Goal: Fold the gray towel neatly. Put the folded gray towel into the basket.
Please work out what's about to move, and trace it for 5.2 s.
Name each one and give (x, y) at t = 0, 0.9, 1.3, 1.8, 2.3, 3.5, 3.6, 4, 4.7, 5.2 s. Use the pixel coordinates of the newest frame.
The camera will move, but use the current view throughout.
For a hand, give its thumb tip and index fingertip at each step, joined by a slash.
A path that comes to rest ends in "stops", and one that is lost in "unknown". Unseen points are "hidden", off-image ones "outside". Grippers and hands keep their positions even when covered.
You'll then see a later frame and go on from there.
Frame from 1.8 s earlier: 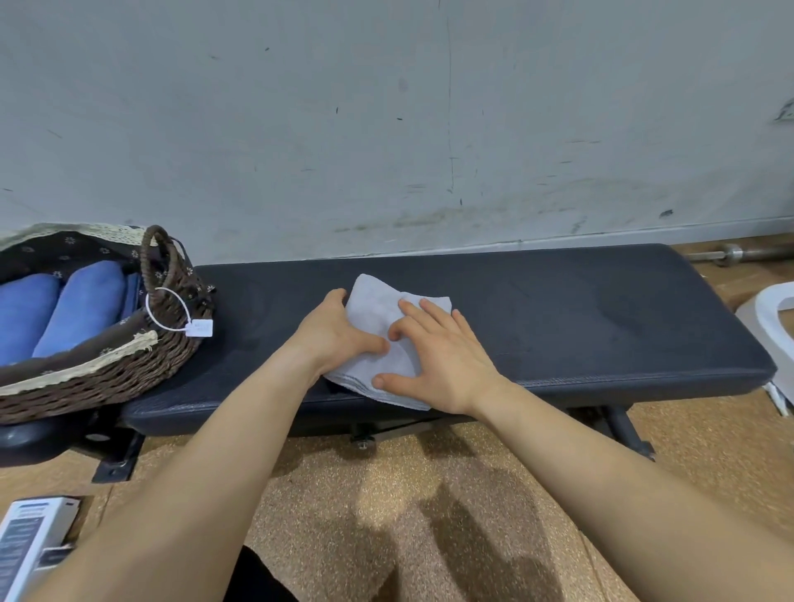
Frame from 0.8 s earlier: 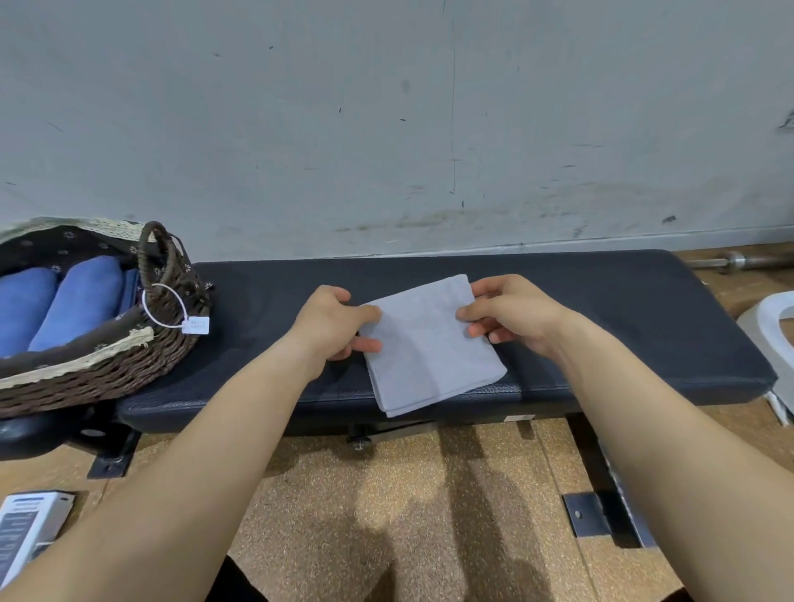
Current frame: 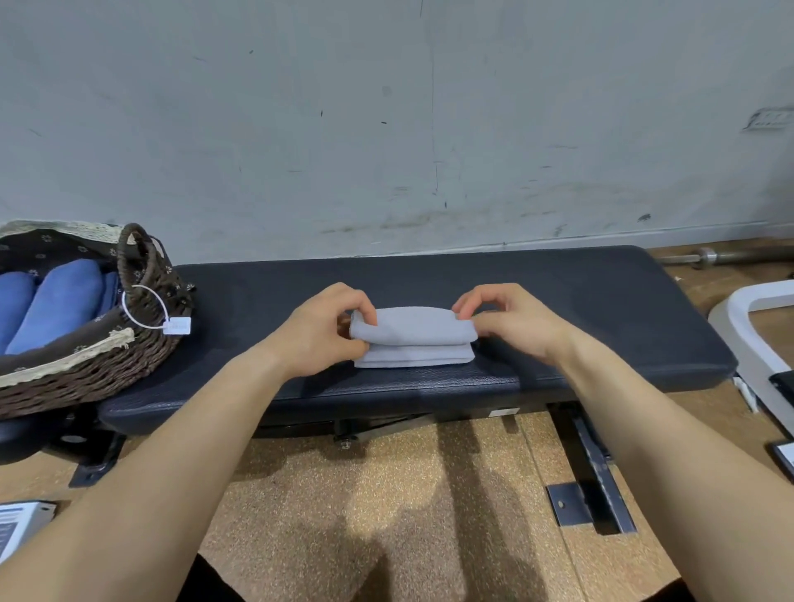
gray towel: (413, 335) (416, 343) (422, 341) (419, 342) (394, 389) (99, 282) (106, 287) (113, 302) (122, 301) (121, 302)
left hand: (364, 349)/(373, 329) (403, 339)/(405, 313) (413, 335)/(407, 300) (414, 341)/(406, 302) (384, 407)/(362, 395) (69, 303)/(72, 314) (76, 309)/(77, 320) (48, 318)/(56, 334) (43, 352)/(71, 285) (39, 361)/(58, 308)
right hand: (471, 325)/(466, 325) (430, 343)/(418, 302) (430, 336)/(424, 300) (426, 343)/(424, 305) (409, 415)/(409, 363) (42, 227)/(16, 221) (52, 233)/(34, 233) (77, 252)/(70, 258) (94, 323)/(104, 311) (89, 324)/(98, 295)

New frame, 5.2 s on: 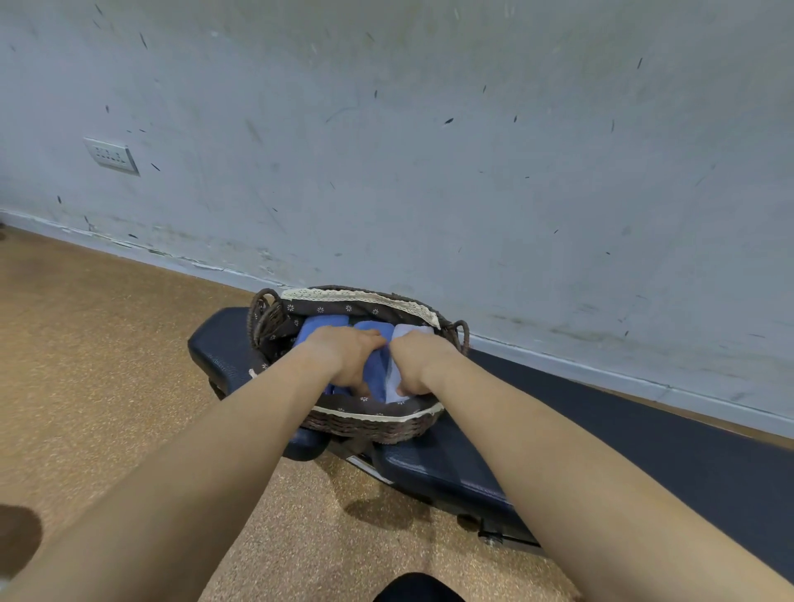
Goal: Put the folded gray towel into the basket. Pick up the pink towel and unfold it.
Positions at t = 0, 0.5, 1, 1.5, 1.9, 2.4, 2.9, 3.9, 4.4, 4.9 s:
left hand: (368, 402)/(376, 357) (407, 372)/(398, 327) (611, 378)/(592, 323) (722, 339)/(685, 302) outside unknown
right hand: (401, 383)/(404, 357) (475, 351)/(471, 338) (702, 386)/(692, 350) outside outside unknown

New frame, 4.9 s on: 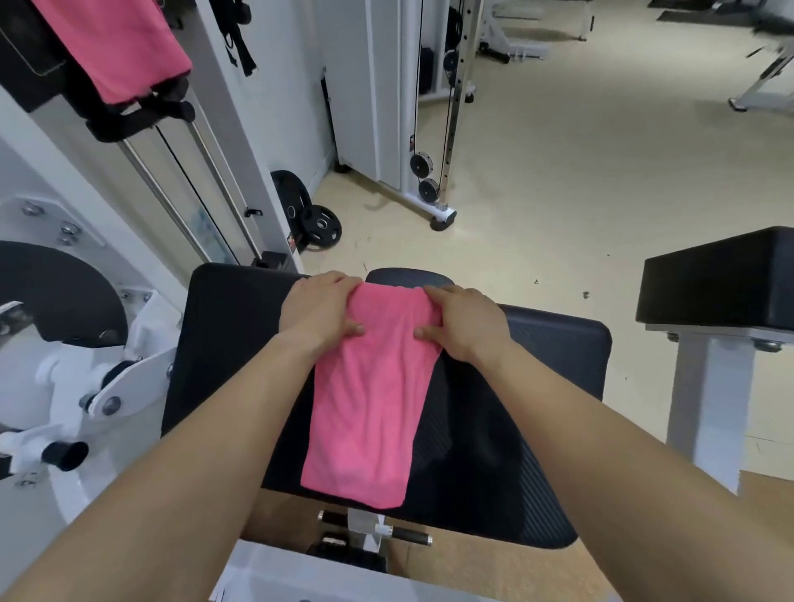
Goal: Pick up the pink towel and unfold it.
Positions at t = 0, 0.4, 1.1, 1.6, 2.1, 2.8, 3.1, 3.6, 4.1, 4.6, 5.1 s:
pink towel: (373, 385) (371, 380) (275, 412) outside hidden hidden hidden hidden hidden hidden hidden
left hand: (366, 326)/(359, 277) (330, 311)/(338, 317) (114, 371)/(127, 361) unknown
right hand: (413, 331)/(423, 289) (446, 319)/(432, 317) (341, 401)/(341, 408) outside unknown

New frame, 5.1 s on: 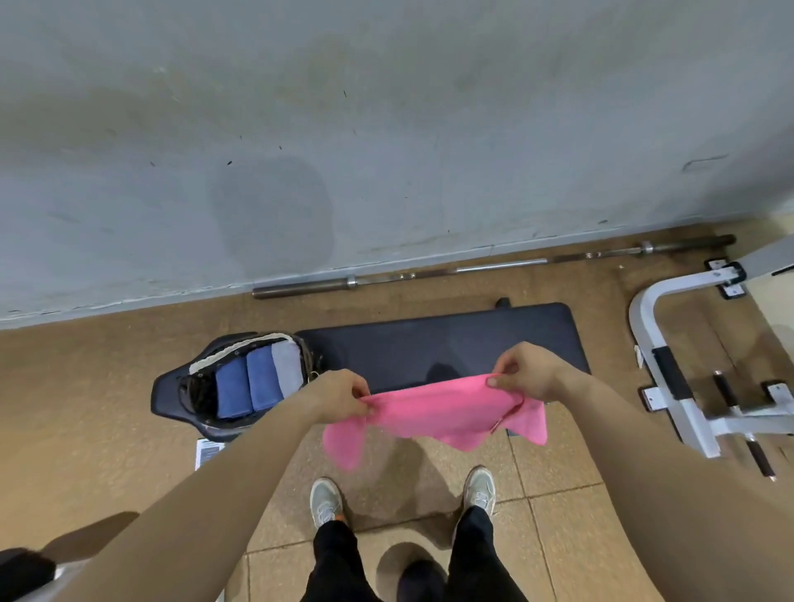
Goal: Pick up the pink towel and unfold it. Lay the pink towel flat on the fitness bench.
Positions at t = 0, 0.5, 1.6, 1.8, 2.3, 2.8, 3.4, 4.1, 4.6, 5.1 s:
pink towel: (434, 411) (432, 368) (426, 376) (430, 374) (429, 380) (421, 371) (427, 387) (437, 376) (437, 376) (450, 369)
left hand: (369, 410)/(364, 413) (388, 341)/(390, 339) (350, 355)/(353, 340) (354, 361)/(354, 359) (357, 348)/(352, 333) (373, 356)/(360, 337) (467, 372)/(472, 359) (495, 341)/(502, 334) (514, 346)/(513, 320) (531, 333)/(531, 310)
right hand: (488, 385)/(496, 389) (474, 334)/(470, 339) (405, 350)/(401, 339) (388, 373)/(386, 347) (397, 368)/(398, 342) (406, 360)/(409, 337) (488, 377)/(488, 364) (528, 328)/(534, 315) (517, 371)/(527, 349) (516, 371)/(528, 349)

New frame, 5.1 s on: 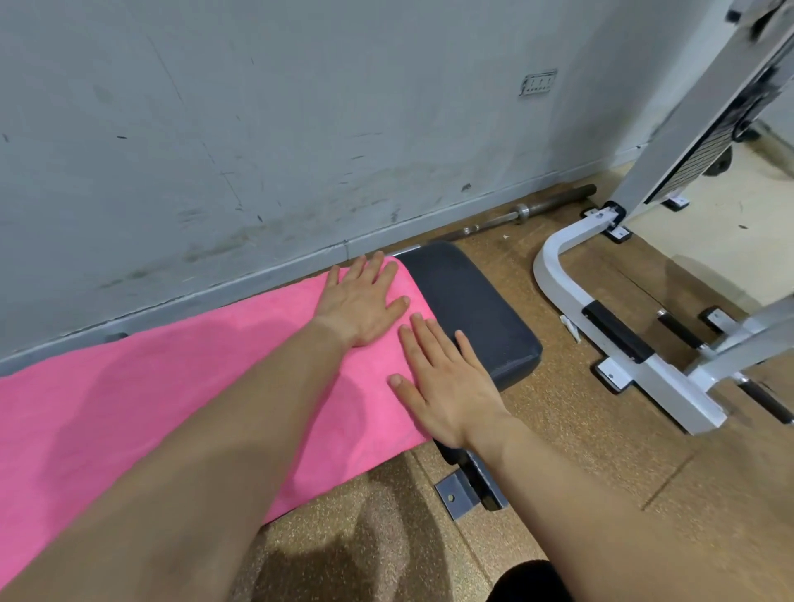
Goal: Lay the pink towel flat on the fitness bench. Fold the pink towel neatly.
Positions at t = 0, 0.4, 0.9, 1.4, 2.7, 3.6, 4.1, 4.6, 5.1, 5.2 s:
pink towel: (180, 416) (196, 407) (154, 466) (154, 466) (140, 511) (231, 446) (291, 411) (356, 363) (363, 374) (364, 375)
left hand: (404, 294)/(392, 257) (413, 297)/(410, 258) (333, 322)/(323, 276) outside outside outside (100, 285)/(121, 263) (338, 200)/(361, 199) (390, 256)/(378, 257) (388, 255)/(384, 252)
right hand: (392, 372)/(403, 319) (401, 376)/(411, 321) (390, 374)/(394, 326) (40, 586)/(57, 514) outside (33, 563)/(55, 558) (328, 391)/(328, 392) (481, 376)/(489, 364) (491, 372)/(493, 348) (486, 370)/(488, 346)

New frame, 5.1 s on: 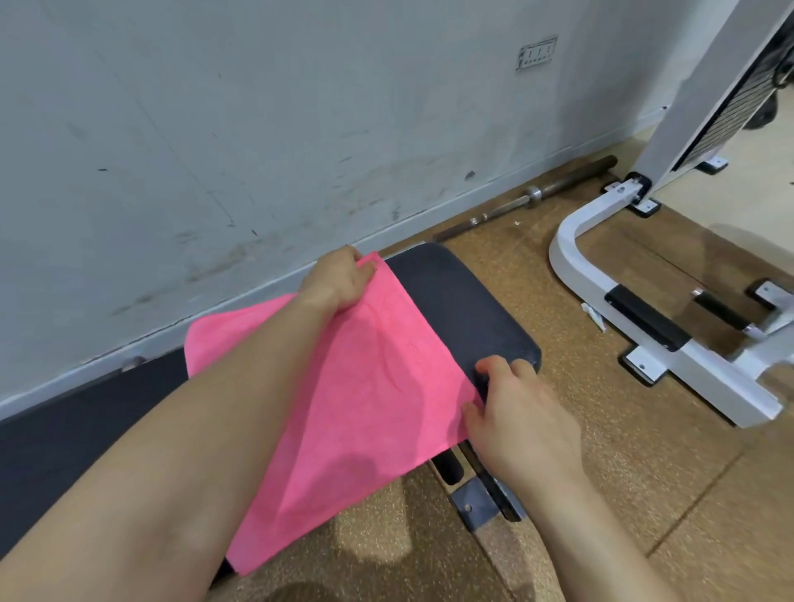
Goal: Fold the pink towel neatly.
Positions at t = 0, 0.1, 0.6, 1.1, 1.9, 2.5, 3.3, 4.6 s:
pink towel: (341, 397) (341, 398) (316, 447) (284, 479) (265, 480) (252, 500) outside (96, 444)
left hand: (372, 264)/(361, 266) (368, 264)/(363, 261) (295, 412)/(292, 401) (255, 455)/(249, 445) (226, 447)/(204, 451) (217, 484)/(162, 531) outside outside
right hand: (474, 390)/(478, 361) (468, 389)/(472, 360) (312, 425)/(316, 358) (256, 433)/(251, 450) (238, 434)/(226, 439) (244, 456)/(239, 457) (69, 489)/(42, 527) (199, 304)/(169, 290)

